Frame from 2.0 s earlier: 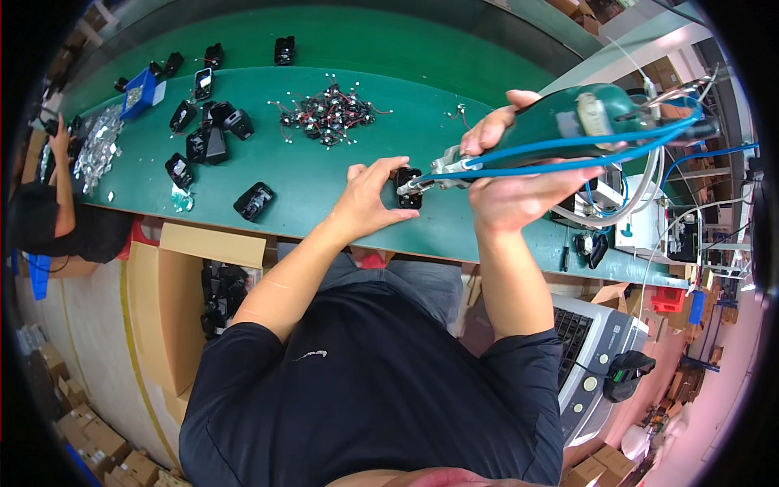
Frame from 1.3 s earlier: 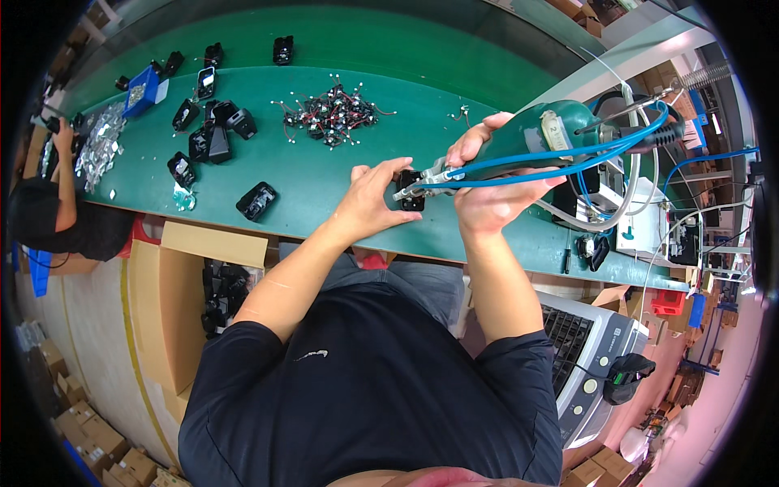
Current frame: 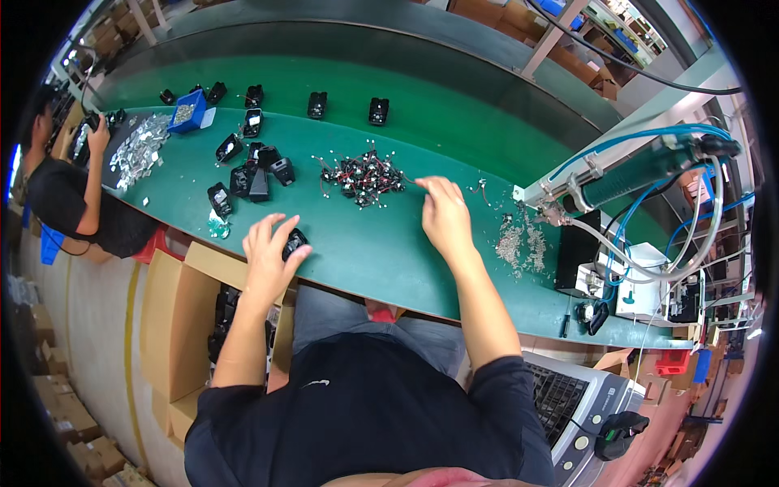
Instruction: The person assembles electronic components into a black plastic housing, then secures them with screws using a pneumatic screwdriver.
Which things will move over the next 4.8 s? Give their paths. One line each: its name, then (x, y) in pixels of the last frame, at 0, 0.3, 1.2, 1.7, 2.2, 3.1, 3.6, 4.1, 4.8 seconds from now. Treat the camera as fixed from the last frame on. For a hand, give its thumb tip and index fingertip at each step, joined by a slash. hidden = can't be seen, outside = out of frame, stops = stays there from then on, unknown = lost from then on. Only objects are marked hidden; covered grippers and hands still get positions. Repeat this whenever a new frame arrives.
black plastic housing: (293, 245) (297, 244) (399, 258) (396, 217) (397, 268) (406, 257) (410, 264) (413, 267) (428, 253)
small black wired component: hidden (401, 178) (419, 253) (432, 263) (429, 277) (419, 276) (415, 272) (413, 273) (426, 258)
left hand: (306, 247)/(296, 218) (310, 255)/(302, 224) (411, 257)/(414, 246) (402, 222)/(395, 197) (397, 287)/(419, 238) (406, 283)/(412, 233) (411, 288)/(421, 238) (409, 287)/(421, 244) (427, 273)/(436, 232)
right hand: (426, 198)/(420, 180) (406, 183)/(403, 173) (416, 261)/(424, 250) (437, 266)/(439, 261) (432, 283)/(434, 279) (422, 282)/(427, 278) (417, 283)/(420, 278) (415, 282)/(417, 276) (429, 270)/(432, 259)

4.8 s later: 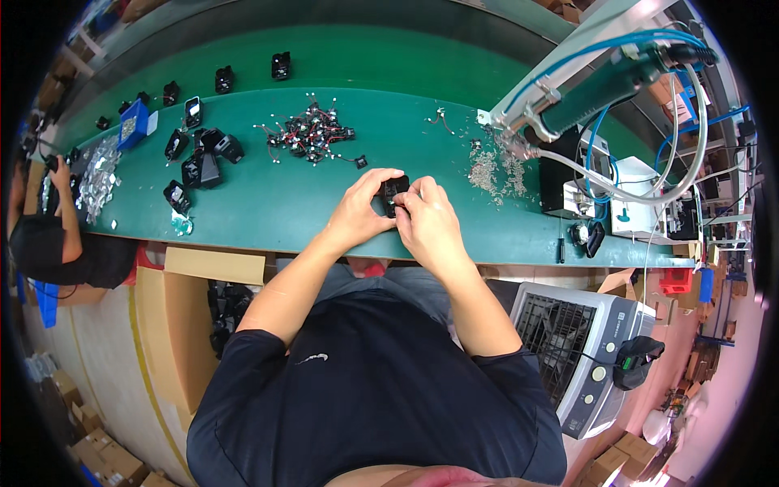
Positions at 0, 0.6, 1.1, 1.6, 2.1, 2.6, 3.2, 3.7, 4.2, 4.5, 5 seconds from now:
green pneumatic screwdriver: (590, 97) (546, 61) (515, 143) (497, 146) (500, 146) (490, 137) (477, 128) (582, 109) (576, 71) stops
black plastic housing: (394, 195) (398, 195) (397, 197) (393, 197) (397, 198) (398, 202) (396, 199) (319, 58) (277, 75) stops
black plastic housing: (213, 139) (213, 139) (213, 139) (213, 139) (213, 139) (213, 139) (213, 139) (213, 139) (250, 160) (275, 175) (319, 201)
black plastic housing: (230, 149) (230, 149) (230, 149) (230, 149) (230, 149) (230, 149) (230, 149) (230, 149) (230, 142) (235, 146) (229, 111)
small black wired component: (362, 161) (362, 161) (362, 161) (362, 161) (362, 161) (362, 161) (362, 161) (362, 161) (363, 162) (380, 161) (404, 215)
left hand: (401, 217)/(401, 172) (408, 224)/(399, 187) (410, 227)/(396, 205) (407, 227)/(401, 197) (408, 226)/(398, 199) (412, 228)/(399, 178) (410, 227)/(401, 173) (334, 82)/(319, 50) (242, 142)/(225, 121) (244, 154)/(229, 132) (329, 215)/(320, 211)
right hand: (401, 213)/(401, 201) (575, 46)/(547, 34) (575, 190)/(480, 115) (551, 192)/(477, 120) (552, 183)/(475, 117) (555, 177)/(462, 108) (536, 162)/(462, 100) (541, 111)/(564, 96) (371, 176)/(376, 159) (371, 166)/(375, 151) (398, 217)/(398, 209)

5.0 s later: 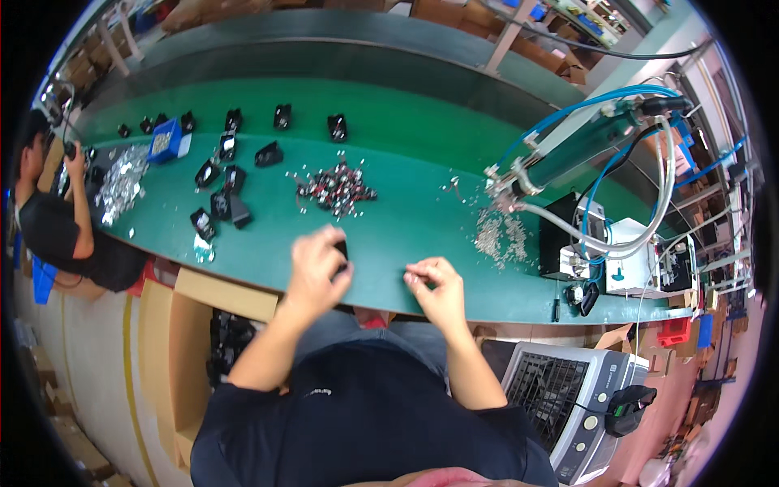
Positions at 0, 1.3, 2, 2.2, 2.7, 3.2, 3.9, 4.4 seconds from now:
green pneumatic screwdriver: (575, 151) (575, 151) (575, 151) (575, 151) (575, 151) (575, 151) (565, 198) (512, 221)
black plastic housing: (340, 252) (395, 273) (399, 266) (398, 269) (401, 271) (400, 272) (414, 248) (417, 254)
left hand: (345, 266)/(338, 261) (384, 305)/(382, 239) (397, 288)/(404, 244) (398, 290)/(406, 247) (399, 295)/(409, 250) (398, 293)/(407, 251) (417, 272)/(417, 225) (419, 282)/(421, 232)
right hand: (409, 275)/(409, 267) (427, 283)/(428, 277) (410, 285)/(413, 279) (405, 284)/(407, 277) (404, 283)/(406, 277) (403, 282)/(404, 279) (614, 191)/(570, 153) (564, 249)/(496, 182)

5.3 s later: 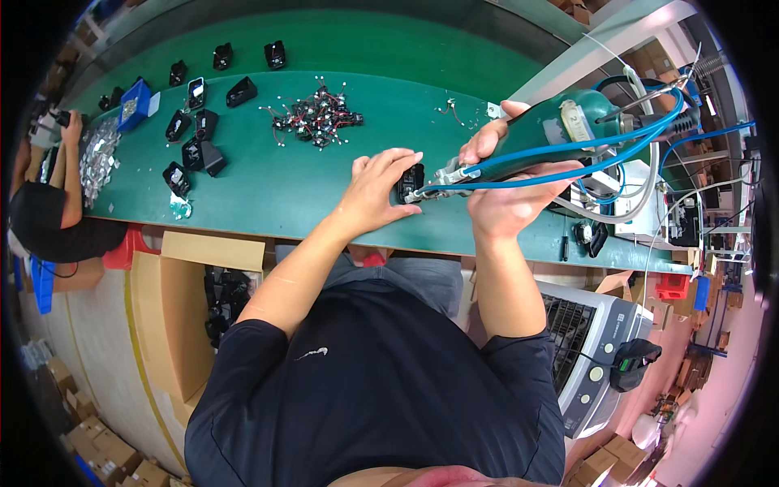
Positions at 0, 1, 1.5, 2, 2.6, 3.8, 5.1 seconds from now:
green pneumatic screwdriver: (542, 135) (550, 139) (546, 140) (532, 142) (529, 136) (512, 129) (597, 132)
black plastic housing: (410, 184) (413, 176) (415, 177) (414, 181) (412, 180) (411, 187) (320, 46)
left hand: (415, 214)/(419, 162) (405, 208)/(407, 203) (409, 217)/(412, 186) (418, 212)/(411, 155) (418, 210)/(409, 156) (417, 219)/(412, 166) (336, 49)/(321, 15)
right hand: (589, 181)/(506, 103) (604, 188)/(503, 99) (598, 190)/(495, 100) (573, 183)/(497, 106) (570, 179)/(486, 107) (559, 171)/(470, 100) (573, 139)/(599, 125)

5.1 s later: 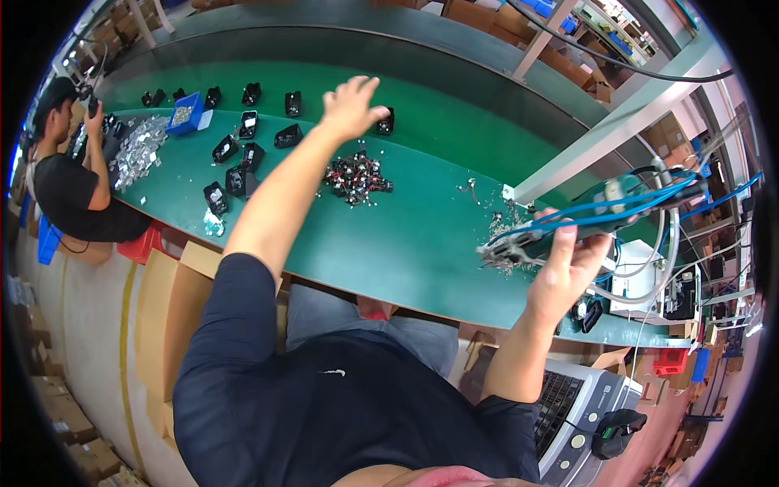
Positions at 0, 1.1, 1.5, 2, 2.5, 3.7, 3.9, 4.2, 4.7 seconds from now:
green pneumatic screwdriver: (584, 219) (582, 174) (582, 174) (582, 174) (582, 174) (582, 174) (582, 174) (582, 174) (557, 206)
black plastic housing: (288, 136) (353, 243) (374, 249) (393, 256) (404, 269) (416, 267) (421, 260) (425, 249) (427, 252)
small black wired component: hidden (414, 234) (420, 275) (420, 280) (407, 280) (415, 273) (422, 264) hidden hidden
left hand: (378, 116)/(370, 81) (352, 261)/(361, 228) (377, 257)/(379, 225) (404, 283)/(401, 237) (407, 291)/(409, 244) (416, 283)/(429, 247) (421, 276)/(435, 241) (424, 271)/(433, 228) (428, 280)/(430, 248)
right hand: (568, 224)/(593, 210) (408, 240)/(411, 227) (418, 282)/(419, 272) (421, 286)/(422, 278) (411, 288)/(413, 281) (418, 278)/(422, 274) (424, 271)/(427, 265) (464, 243)/(474, 226) (613, 221)/(559, 167)

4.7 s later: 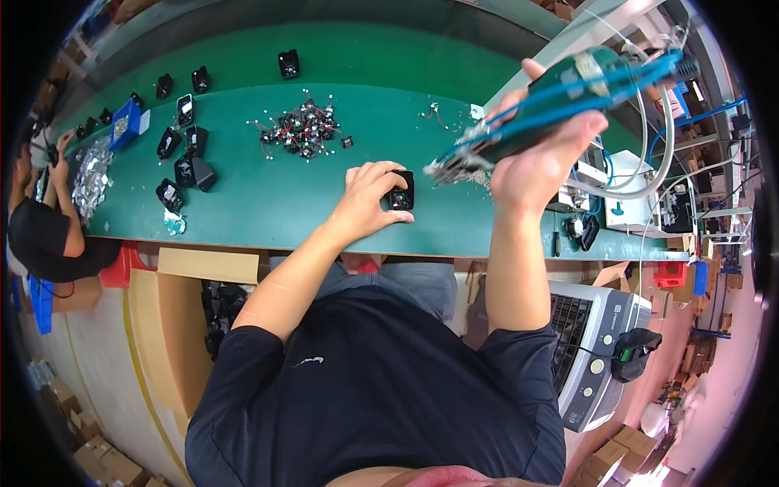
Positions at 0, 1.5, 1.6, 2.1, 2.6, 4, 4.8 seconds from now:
green pneumatic screwdriver: (542, 112) (501, 126) (496, 130) (477, 124) (580, 112) (580, 82) (580, 82)
black plastic housing: (400, 190) (400, 192) (399, 193) (397, 193) (347, 59) (314, 59) (314, 59)
black plastic housing: (203, 174) (203, 174) (203, 174) (203, 174) (203, 174) (266, 192) (373, 192)
small black wired component: (347, 142) (347, 142) (347, 142) (347, 142) (347, 142) (411, 220) (410, 223)
left hand: (409, 220)/(404, 185) (411, 220)/(400, 168) (411, 221)/(401, 169) (410, 219)/(399, 166) (353, 78)/(346, 45) (279, 207)/(269, 202) (354, 206)/(358, 184)
right hand: (608, 128)/(533, 72) (559, 164)/(463, 97) (549, 167)/(455, 103) (520, 154)/(446, 103) (556, 106)/(568, 91) (411, 222)/(407, 209) (416, 227)/(413, 219)

